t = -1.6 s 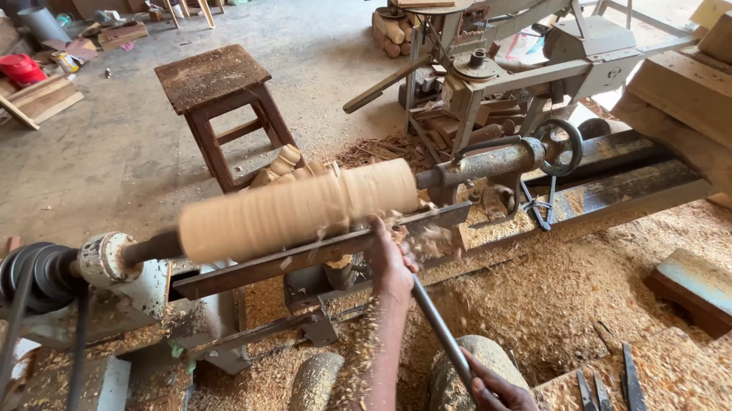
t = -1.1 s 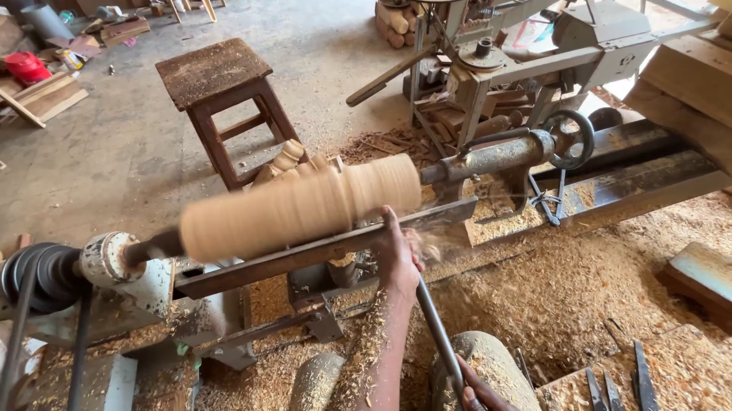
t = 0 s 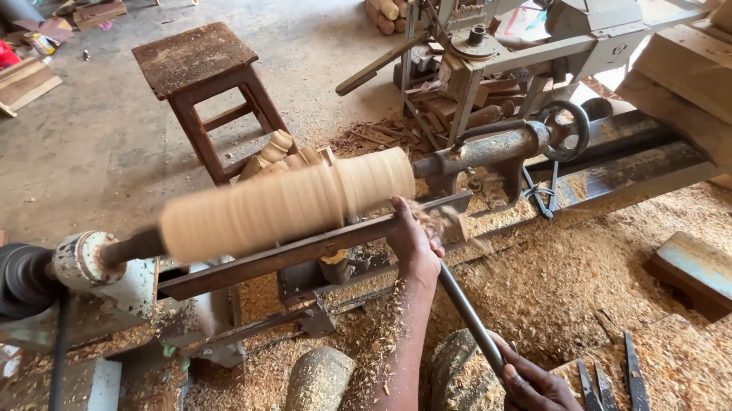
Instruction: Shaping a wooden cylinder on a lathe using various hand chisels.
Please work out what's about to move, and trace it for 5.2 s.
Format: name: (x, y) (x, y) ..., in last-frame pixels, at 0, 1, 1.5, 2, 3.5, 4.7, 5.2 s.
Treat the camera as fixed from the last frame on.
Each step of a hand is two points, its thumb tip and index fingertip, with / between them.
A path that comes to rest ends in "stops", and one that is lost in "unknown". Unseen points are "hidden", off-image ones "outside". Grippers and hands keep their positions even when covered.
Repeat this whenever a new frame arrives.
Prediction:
long round steel gouge: (471, 317) (440, 324) (460, 317) (463, 315) (479, 318) (441, 330) (444, 328)
left hand: (393, 197)/(424, 220) (387, 197)/(410, 228) (405, 194)/(424, 223) (394, 197)/(418, 221) (412, 190)/(435, 218) (379, 201)/(399, 229) (392, 197)/(413, 225)

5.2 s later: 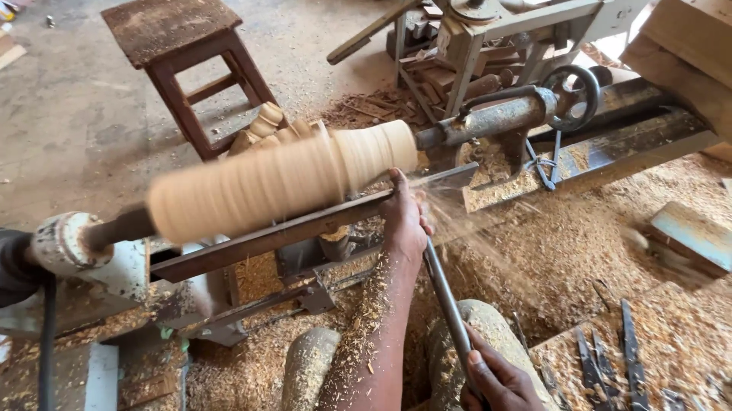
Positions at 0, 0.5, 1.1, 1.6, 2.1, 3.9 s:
long round steel gouge: (447, 300) (481, 292) (485, 280) (457, 296) (415, 309) (392, 307)
left hand: (394, 169)/(416, 198) (420, 162)/(446, 190) (408, 159)/(434, 184) (386, 172)/(412, 195) (364, 184)/(389, 210) (366, 176)/(382, 206)
right hand: (473, 352)/(464, 332) (511, 340)/(495, 320) (523, 324)/(505, 308) (485, 343)/(471, 321) (437, 352)/(434, 388) (407, 344)/(397, 380)

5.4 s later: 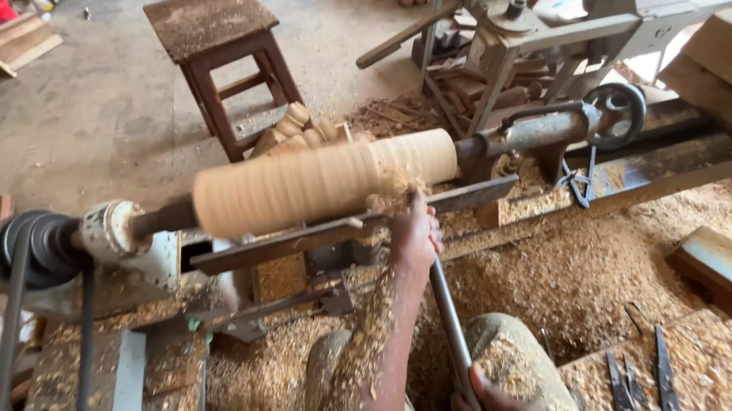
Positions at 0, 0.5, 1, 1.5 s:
long round steel gouge: (448, 314) (435, 313) (426, 307) (412, 316)
left hand: (414, 190)/(427, 214) (408, 190)/(419, 211) (400, 181)/(414, 208) (407, 188)/(413, 212)

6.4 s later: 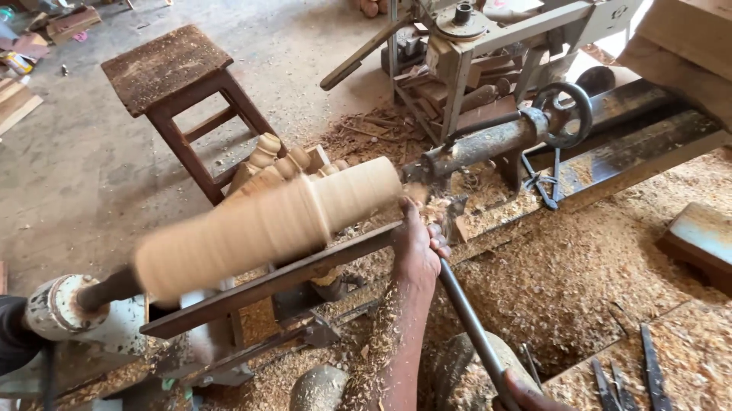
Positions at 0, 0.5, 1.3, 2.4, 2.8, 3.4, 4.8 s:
long round steel gouge: (467, 317) (557, 377) outside outside outside hidden hidden
flat dark steel chisel: (604, 388) (604, 388) (604, 388) (604, 388) (549, 364) (491, 339) (389, 322)
left hand: (404, 198)/(430, 221) (398, 151)/(371, 156) (422, 366)/(414, 357) outside unknown

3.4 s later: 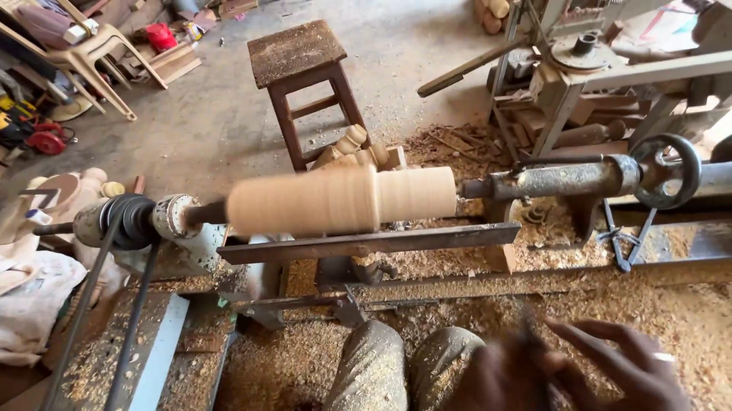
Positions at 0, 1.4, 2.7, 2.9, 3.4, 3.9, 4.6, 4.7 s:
flat dark steel chisel: (533, 354) (442, 313) (451, 317) (449, 312) (478, 295) (449, 314) (473, 315) (475, 313)
right hand: (560, 370)/(560, 331) (458, 356)/(458, 320) (471, 343)/(468, 314) (470, 342)/(466, 312) (508, 318)/(488, 287) (457, 357)/(459, 318) (482, 350)/(477, 312) (486, 346)/(477, 309)

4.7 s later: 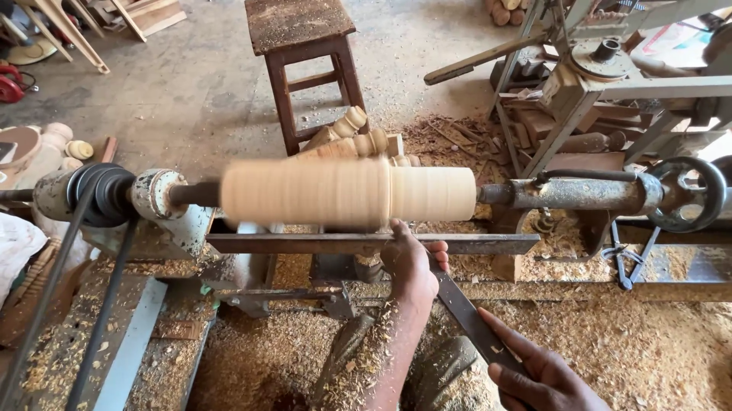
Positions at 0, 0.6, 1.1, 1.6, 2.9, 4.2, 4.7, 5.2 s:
flat dark steel chisel: (467, 316) (441, 327) (443, 318) (425, 329) (436, 320) (446, 323) (436, 325) (467, 313)
left hand: (393, 219)/(417, 232) (410, 216)/(430, 233) (396, 215)/(418, 229) (404, 215)/(415, 219) (401, 214)/(417, 225) (404, 216)/(411, 227) (393, 217)/(402, 223) (394, 221)/(408, 228)
right hand: (492, 362)/(478, 319) (447, 380)/(459, 333) (447, 372)/(459, 331) (413, 381)/(437, 339) (440, 377)/(450, 334) (451, 370)/(460, 322) (441, 382)/(448, 334) (482, 357)/(476, 319)

